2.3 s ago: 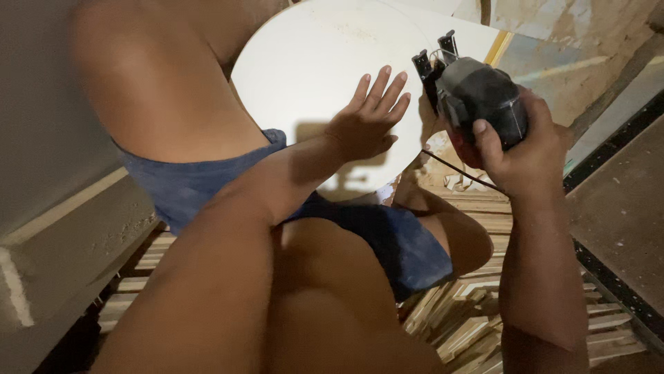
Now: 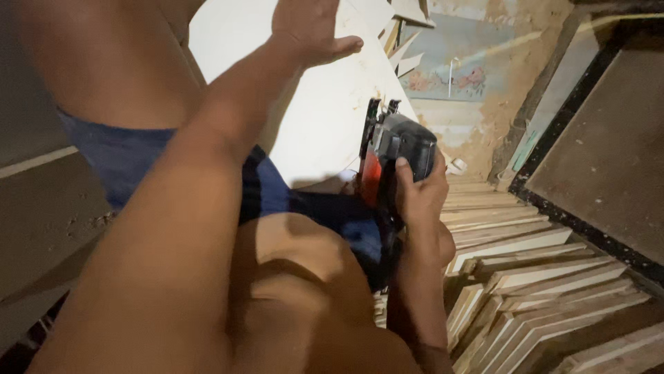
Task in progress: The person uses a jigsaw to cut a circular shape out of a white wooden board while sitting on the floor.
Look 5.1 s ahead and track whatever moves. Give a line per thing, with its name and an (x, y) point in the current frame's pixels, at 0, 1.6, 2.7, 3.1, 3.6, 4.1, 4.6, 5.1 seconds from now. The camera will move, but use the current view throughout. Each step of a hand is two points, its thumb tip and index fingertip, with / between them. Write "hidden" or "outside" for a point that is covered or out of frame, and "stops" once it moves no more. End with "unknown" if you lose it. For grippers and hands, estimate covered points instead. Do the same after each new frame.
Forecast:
black and red jigsaw: (394, 154) (403, 125) (408, 114) (410, 110) (411, 101) (412, 92) (412, 88) (413, 84)
right hand: (404, 161)/(430, 144) (413, 133)/(438, 116) (416, 123)/(440, 104) (416, 119)/(440, 101) (420, 113)/(442, 94) (422, 104)/(446, 82) (421, 100)/(447, 77) (422, 95)/(445, 72)

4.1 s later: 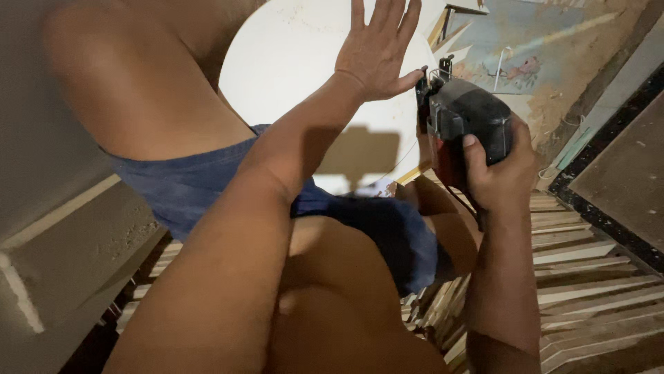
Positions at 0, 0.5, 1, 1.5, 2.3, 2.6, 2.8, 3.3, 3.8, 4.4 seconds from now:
black and red jigsaw: (463, 124) (463, 119) (465, 116) (466, 110) (466, 100) (465, 97) (466, 95) (468, 91) (465, 87) (463, 82)
left hand: (423, 72)/outside (422, 68)/(414, 2) (421, 67)/(415, 2) (420, 63)/(417, 3) (417, 54)/outside (417, 51)/outside (417, 49)/outside (416, 45)/outside stops
right hand: (473, 139)/(502, 114) (473, 134)/(504, 109) (474, 130)/(503, 105) (476, 125)/(503, 99) (477, 112)/(505, 81) (478, 109)/(506, 80) (479, 107)/(506, 78) (480, 102)/(506, 71) (476, 98)/(503, 66) (475, 95)/(499, 65)

